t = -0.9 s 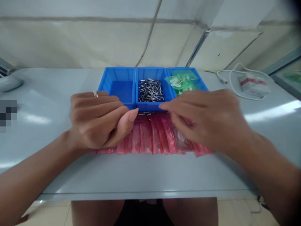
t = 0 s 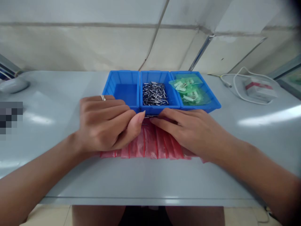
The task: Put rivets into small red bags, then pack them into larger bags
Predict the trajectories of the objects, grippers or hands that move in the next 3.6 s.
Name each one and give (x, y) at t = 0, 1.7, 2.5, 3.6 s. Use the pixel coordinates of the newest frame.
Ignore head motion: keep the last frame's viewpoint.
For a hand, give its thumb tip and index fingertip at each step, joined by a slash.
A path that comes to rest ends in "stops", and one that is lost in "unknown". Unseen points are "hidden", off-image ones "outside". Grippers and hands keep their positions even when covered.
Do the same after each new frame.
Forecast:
left hand: (139, 111)/(123, 131) (123, 100)/(129, 115) (140, 106)/(143, 109) (145, 116)/(142, 111)
right hand: (168, 124)/(154, 120) (177, 105)/(163, 102) (154, 131)/(142, 136) (168, 108)/(173, 107)

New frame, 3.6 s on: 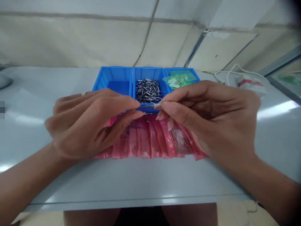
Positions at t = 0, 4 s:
left hand: (135, 115)/(133, 109) (107, 89)/(120, 89)
right hand: (158, 105)/(164, 104) (113, 120)/(113, 124)

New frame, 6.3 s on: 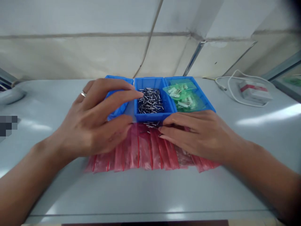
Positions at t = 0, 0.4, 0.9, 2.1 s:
left hand: (131, 124)/(129, 125) (127, 119)/(133, 97) (133, 119)/(140, 114) (124, 110)/(129, 120)
right hand: (166, 129)/(165, 134) (172, 114)/(171, 114) (169, 117)/(167, 118) (169, 112)/(166, 105)

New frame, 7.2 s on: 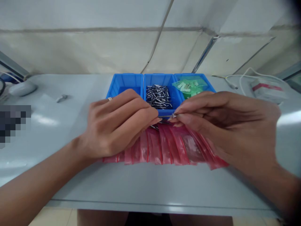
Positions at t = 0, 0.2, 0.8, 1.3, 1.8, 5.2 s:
left hand: (148, 116)/(153, 121) (151, 117)/(153, 121) (141, 108)/(138, 112) (141, 110)/(141, 112) (157, 124)/(153, 118) (150, 70)/(141, 98)
right hand: (178, 114)/(183, 109) (175, 118)/(181, 111) (165, 134)/(155, 133) (160, 130)/(151, 128) (166, 118)/(163, 123) (186, 107)/(189, 108)

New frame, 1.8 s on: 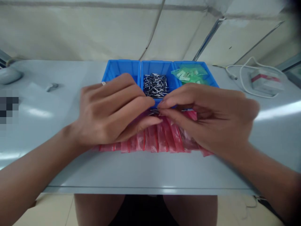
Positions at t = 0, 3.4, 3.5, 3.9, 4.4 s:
silver blind rivet: hidden (177, 95) (181, 81) (171, 95) hidden
left hand: (154, 113)/(150, 107) (147, 50)/(137, 84) (163, 56)/(153, 66) (155, 96)/(152, 98) (145, 103)/(149, 91)
right hand: (164, 106)/(161, 111) (186, 93)/(189, 93) (188, 88)/(193, 79) (178, 98)/(183, 90) (169, 114)/(159, 119)

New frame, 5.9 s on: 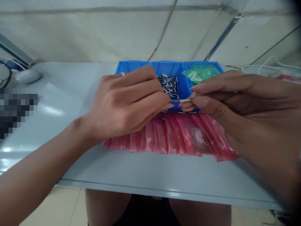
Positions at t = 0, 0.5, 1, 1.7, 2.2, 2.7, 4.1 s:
silver blind rivet: (181, 100) (182, 99) (183, 94) hidden hidden hidden hidden
silver blind rivet: hidden hidden hidden hidden (184, 98) (180, 103) hidden
left hand: (169, 99)/(152, 109) (161, 104)/(162, 99) (160, 106)/(139, 114) (155, 102)/(139, 114) (166, 106)/(163, 97) (161, 108)/(159, 102) (175, 116)/(158, 112)
right hand: (188, 98)/(192, 89) (190, 102)/(205, 87) (190, 100)/(196, 84) (180, 116)/(166, 114) (196, 99)/(203, 89) (194, 102)/(204, 92) (197, 101)/(189, 105)

